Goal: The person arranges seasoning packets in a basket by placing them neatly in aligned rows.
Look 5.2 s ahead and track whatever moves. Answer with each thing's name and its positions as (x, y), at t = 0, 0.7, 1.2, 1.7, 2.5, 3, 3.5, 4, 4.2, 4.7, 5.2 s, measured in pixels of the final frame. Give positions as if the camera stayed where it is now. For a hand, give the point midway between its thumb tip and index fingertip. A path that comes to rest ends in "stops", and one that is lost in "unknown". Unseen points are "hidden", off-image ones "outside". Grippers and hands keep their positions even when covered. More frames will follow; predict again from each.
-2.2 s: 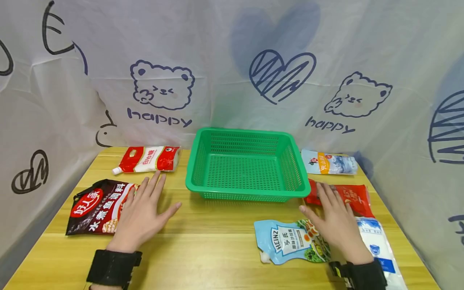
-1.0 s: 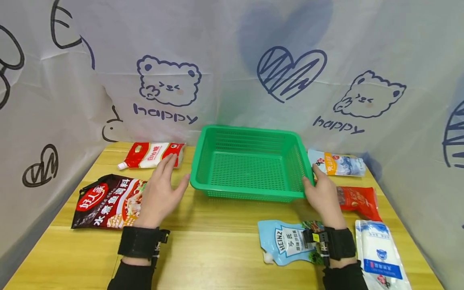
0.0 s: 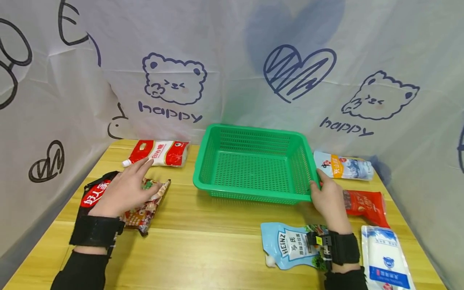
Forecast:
dark red fish seasoning packet: (123, 203) (123, 203) (123, 203) (128, 200) (122, 199) (131, 199) (135, 194) (145, 184) (152, 181) (175, 177) (196, 184)
left hand: (160, 170) (157, 182) (158, 187) (158, 188) (157, 188) (155, 186) (156, 179) (162, 171) (171, 168) (196, 167) (214, 178)

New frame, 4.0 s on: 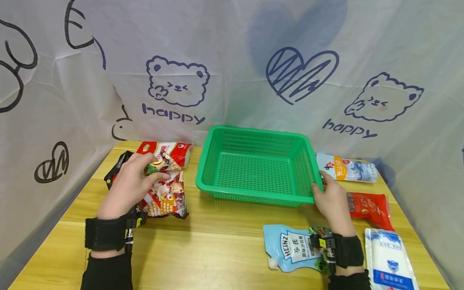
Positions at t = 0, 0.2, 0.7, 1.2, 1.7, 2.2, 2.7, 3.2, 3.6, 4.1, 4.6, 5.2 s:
dark red fish seasoning packet: (149, 186) (160, 184) (185, 183) (205, 190) (211, 194) (212, 194) (213, 194) (213, 194) (214, 193) (216, 189) (226, 174) (251, 150)
left hand: (165, 173) (174, 170) (199, 169) (217, 180) (227, 182) (228, 182) (232, 184) (231, 183) (232, 183) (236, 179) (231, 158) (215, 144)
right hand: (312, 175) (312, 175) (312, 174) (312, 174) (309, 167) (273, 172) (247, 185) (240, 189) (242, 189) (245, 188) (257, 181) (278, 171)

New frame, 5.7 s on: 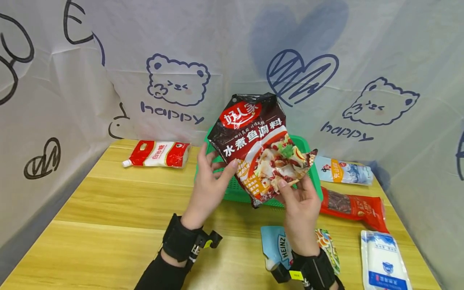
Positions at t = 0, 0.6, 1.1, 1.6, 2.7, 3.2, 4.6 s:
dark red fish seasoning packet: (260, 147) (248, 150) (246, 148) (246, 146) (259, 181) (262, 200) (287, 172)
left hand: (220, 149) (230, 154) (226, 152) (226, 152) (236, 169) (243, 179) (225, 161)
right hand: (282, 169) (272, 174) (269, 175) (275, 171) (290, 168) (279, 186) (304, 165)

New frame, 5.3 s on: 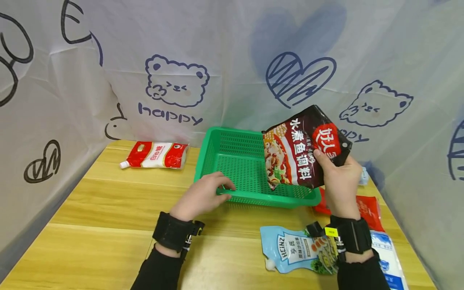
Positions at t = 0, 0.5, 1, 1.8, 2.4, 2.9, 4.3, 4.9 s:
dark red fish seasoning packet: (303, 151) (300, 158) (301, 161) (306, 166) stops
left hand: (232, 192) (232, 192) (232, 192) (232, 192) (232, 192) (232, 192) (230, 189) (196, 152)
right hand: (313, 145) (308, 149) (309, 153) (317, 158) (327, 149) (280, 169) (250, 194) (250, 194)

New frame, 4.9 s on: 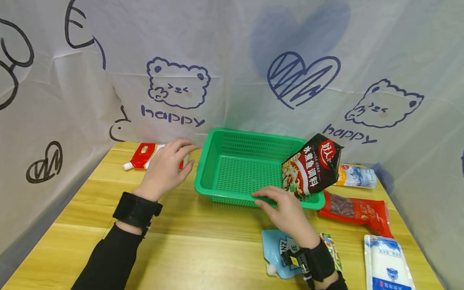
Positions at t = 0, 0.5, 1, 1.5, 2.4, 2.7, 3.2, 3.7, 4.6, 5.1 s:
red and white sugar pouch: (156, 155) (156, 155) (160, 157) (160, 157) (155, 163) (156, 166) (159, 164) (172, 164) (211, 174) (226, 188)
left hand: (196, 154) (183, 157) (179, 158) (178, 157) (174, 159) (174, 159) (175, 155) (183, 153) (219, 170) (242, 186)
right hand: (251, 196) (251, 196) (251, 196) (251, 196) (251, 196) (251, 196) (251, 197) (251, 196) (251, 195) (262, 181)

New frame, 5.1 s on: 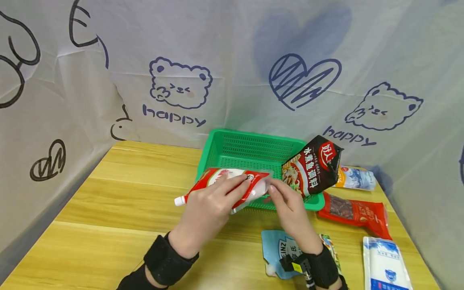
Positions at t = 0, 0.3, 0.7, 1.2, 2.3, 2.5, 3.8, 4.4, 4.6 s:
red and white sugar pouch: (228, 187) (232, 191) (234, 192) (238, 191) (246, 187) (249, 188) (249, 190) (247, 189) (245, 189)
left hand: (243, 186) (250, 192) (254, 198) (255, 203) (252, 202) (248, 202) (227, 173) stops
right hand: (263, 182) (264, 182) (261, 183) (265, 184) (273, 179) (274, 178) (279, 179) stops

